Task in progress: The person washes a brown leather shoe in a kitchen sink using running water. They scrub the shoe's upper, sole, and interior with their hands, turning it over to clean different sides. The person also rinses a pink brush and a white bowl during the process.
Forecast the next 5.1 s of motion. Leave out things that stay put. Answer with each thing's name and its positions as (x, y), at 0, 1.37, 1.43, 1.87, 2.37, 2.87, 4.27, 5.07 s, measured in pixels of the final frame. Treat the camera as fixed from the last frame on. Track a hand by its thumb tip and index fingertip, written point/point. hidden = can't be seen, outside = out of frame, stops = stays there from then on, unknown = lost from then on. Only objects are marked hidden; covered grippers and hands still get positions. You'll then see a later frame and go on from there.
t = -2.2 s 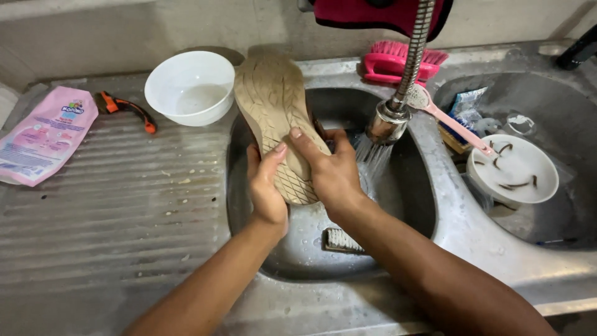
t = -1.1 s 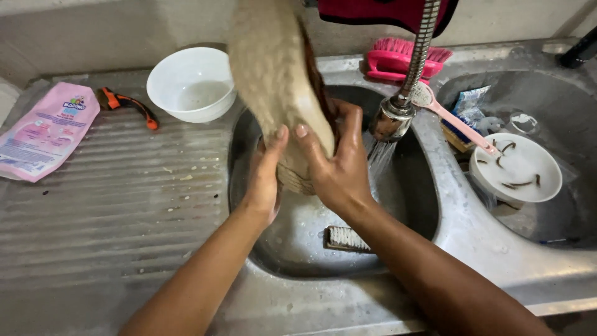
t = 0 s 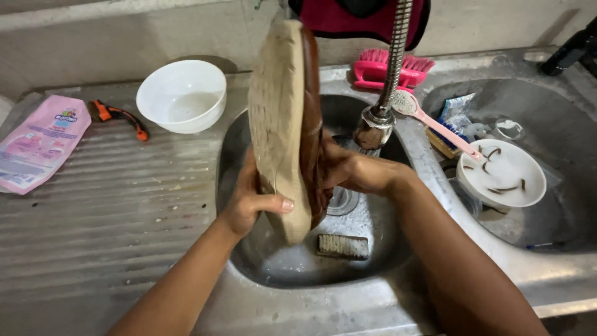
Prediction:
brown leather shoe: (289, 131) (293, 162) (290, 161) (306, 157) (329, 171) (323, 167) (298, 144) (309, 136)
left hand: (292, 204)/(279, 141) (298, 204)/(289, 160) (294, 201)/(286, 160) (277, 153)/(269, 145) (284, 163)/(253, 164) (275, 153)/(243, 143) (320, 181)/(251, 119) (301, 194)/(270, 127)
right hand: (298, 192)/(285, 155) (355, 148)/(348, 162) (357, 157)/(349, 163) (374, 156)/(370, 153) (371, 144)/(378, 142) (370, 146)/(374, 140) (341, 162)/(333, 132) (342, 135)/(340, 130)

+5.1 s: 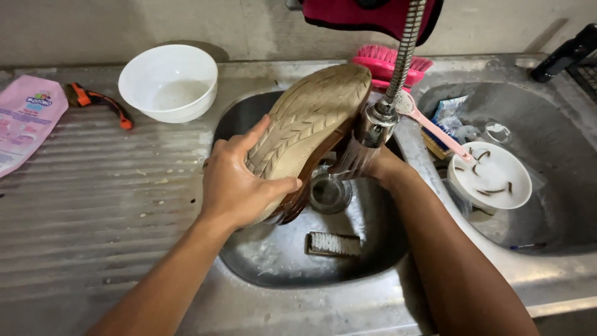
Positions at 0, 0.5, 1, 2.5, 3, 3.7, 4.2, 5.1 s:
brown leather shoe: (306, 133) (289, 144) (312, 187) (336, 157) stops
left hand: (298, 191)/(268, 121) (294, 163)/(252, 126) (293, 159)/(305, 164) (296, 143)/(299, 167) (299, 142)/(303, 167) (303, 146)/(294, 165) (300, 147)/(293, 167) (298, 151)/(290, 169)
right hand: (339, 132)/(336, 127) (345, 111)/(342, 122) (352, 116)/(358, 114) (397, 79)/(408, 96) (385, 83)/(399, 97) (387, 97)/(402, 104) stops

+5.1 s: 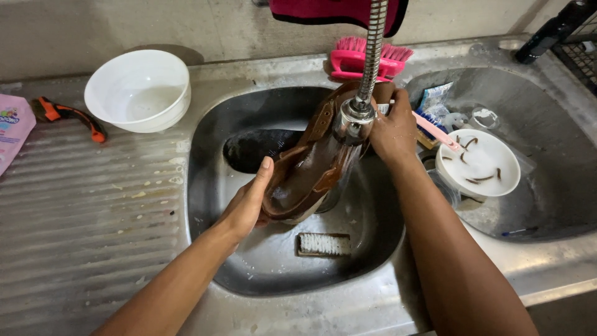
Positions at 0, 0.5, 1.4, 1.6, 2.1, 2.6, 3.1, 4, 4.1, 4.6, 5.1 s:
brown leather shoe: (319, 159) (319, 159) (318, 159) (316, 159) (313, 151) (260, 138) (274, 163) (286, 165) (282, 165) (285, 165) (276, 164)
left hand: (276, 155)/(273, 171) (280, 149)/(279, 166) (283, 150)/(281, 166) (280, 152)/(280, 169) (284, 171)/(275, 161) (232, 139)/(197, 122) (250, 156)/(211, 119) (267, 168)/(227, 129) (266, 166)/(218, 127) (266, 165)/(232, 124) (265, 162)/(234, 125)
right hand: (365, 92)/(381, 97) (365, 93)/(382, 98) (365, 94)/(382, 98) (364, 95)/(381, 99) (371, 89)/(385, 95) (331, 128)/(347, 130) (315, 174)/(328, 180) (300, 163)/(300, 150) (301, 156)/(302, 144) (358, 127)/(359, 113) (378, 114)/(381, 104)

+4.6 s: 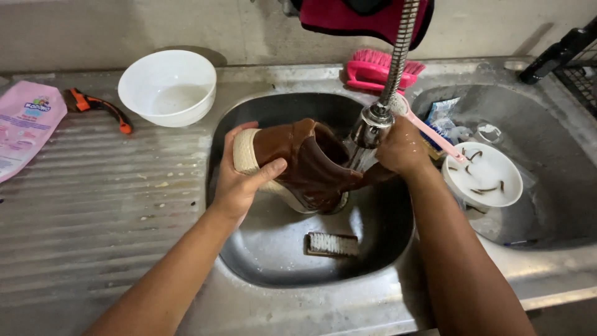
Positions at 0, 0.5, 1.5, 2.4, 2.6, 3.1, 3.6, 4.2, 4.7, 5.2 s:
brown leather shoe: (300, 166) (297, 164) (300, 159) (298, 162) (298, 160) (297, 160) (303, 166) (307, 165) (338, 207) (327, 167)
flexible chrome faucet spout: (392, 84) (392, 84) (392, 84) (392, 84) (392, 84) (392, 84) (417, 59) outside outside outside
left hand: (289, 163)/(257, 123) (288, 161)/(258, 124) (288, 162)/(259, 125) (283, 159)/(259, 126) (284, 158)/(260, 126) (288, 160)/(260, 125) (282, 159)/(261, 130) (299, 188)/(264, 127) (298, 254)/(334, 166) (336, 212)/(355, 218)
right hand: (370, 135)/(371, 122) (390, 123)/(394, 113) (332, 43)/(334, 50) (326, 14)/(318, 29) (320, 16)/(318, 33) (407, 11)/(403, 22) outside (376, 22)/(382, 13) (359, 123)/(358, 137) (367, 102)/(328, 128)

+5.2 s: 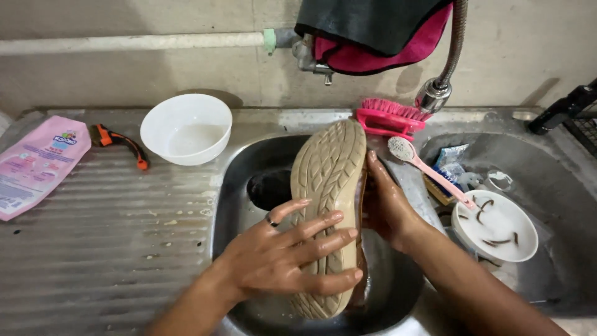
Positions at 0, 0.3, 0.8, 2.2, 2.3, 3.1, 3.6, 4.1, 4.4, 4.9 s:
brown leather shoe: (331, 215) (338, 217) (335, 210) (316, 205) (317, 205) (303, 186) (306, 187) (320, 198) (317, 200) (319, 208)
left hand: (338, 264)/(357, 273) (314, 244)/(336, 227) (341, 258)/(306, 198) (275, 263)/(282, 169) (277, 263)/(283, 169) (273, 249)/(267, 157) (270, 251)/(267, 156) (275, 261)/(279, 162) (276, 255)/(278, 162) (281, 261)/(284, 169)
right hand: (372, 153)/(334, 172) (358, 181)/(346, 167) (343, 193)/(358, 173) (340, 201)/(357, 167) (339, 202)/(355, 169) (340, 199)/(338, 185) (342, 200)/(342, 185) (351, 215)/(351, 200) (349, 216)/(351, 201) (354, 217)/(358, 201)

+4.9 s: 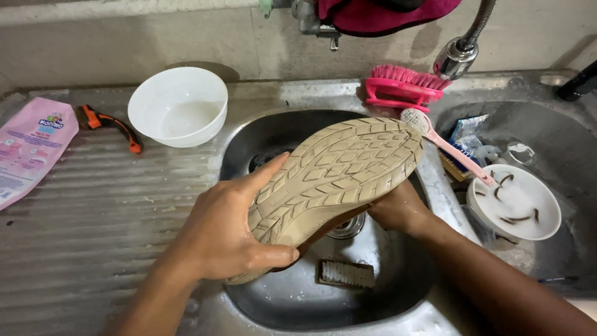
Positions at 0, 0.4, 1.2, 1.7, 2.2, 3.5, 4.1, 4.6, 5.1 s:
brown leather shoe: (326, 191) (329, 192) (310, 165) (324, 175) (323, 174) (319, 160) (301, 150) (325, 158) (308, 172)
left hand: (287, 255)/(288, 153) (302, 256)/(291, 157) (286, 236)/(265, 134) (286, 245)/(276, 140) (286, 243)/(276, 141) (281, 239)/(266, 132) (293, 217)/(249, 130) (344, 221)/(281, 148) (264, 141)/(295, 140)
right hand: (363, 198)/(367, 182) (362, 199)/(368, 181) (364, 197)/(373, 178) (347, 190)/(358, 165) (337, 188)/(352, 157) (346, 174)/(345, 175) (353, 169)/(342, 170) (393, 98)/(355, 108) (390, 89)/(341, 102)

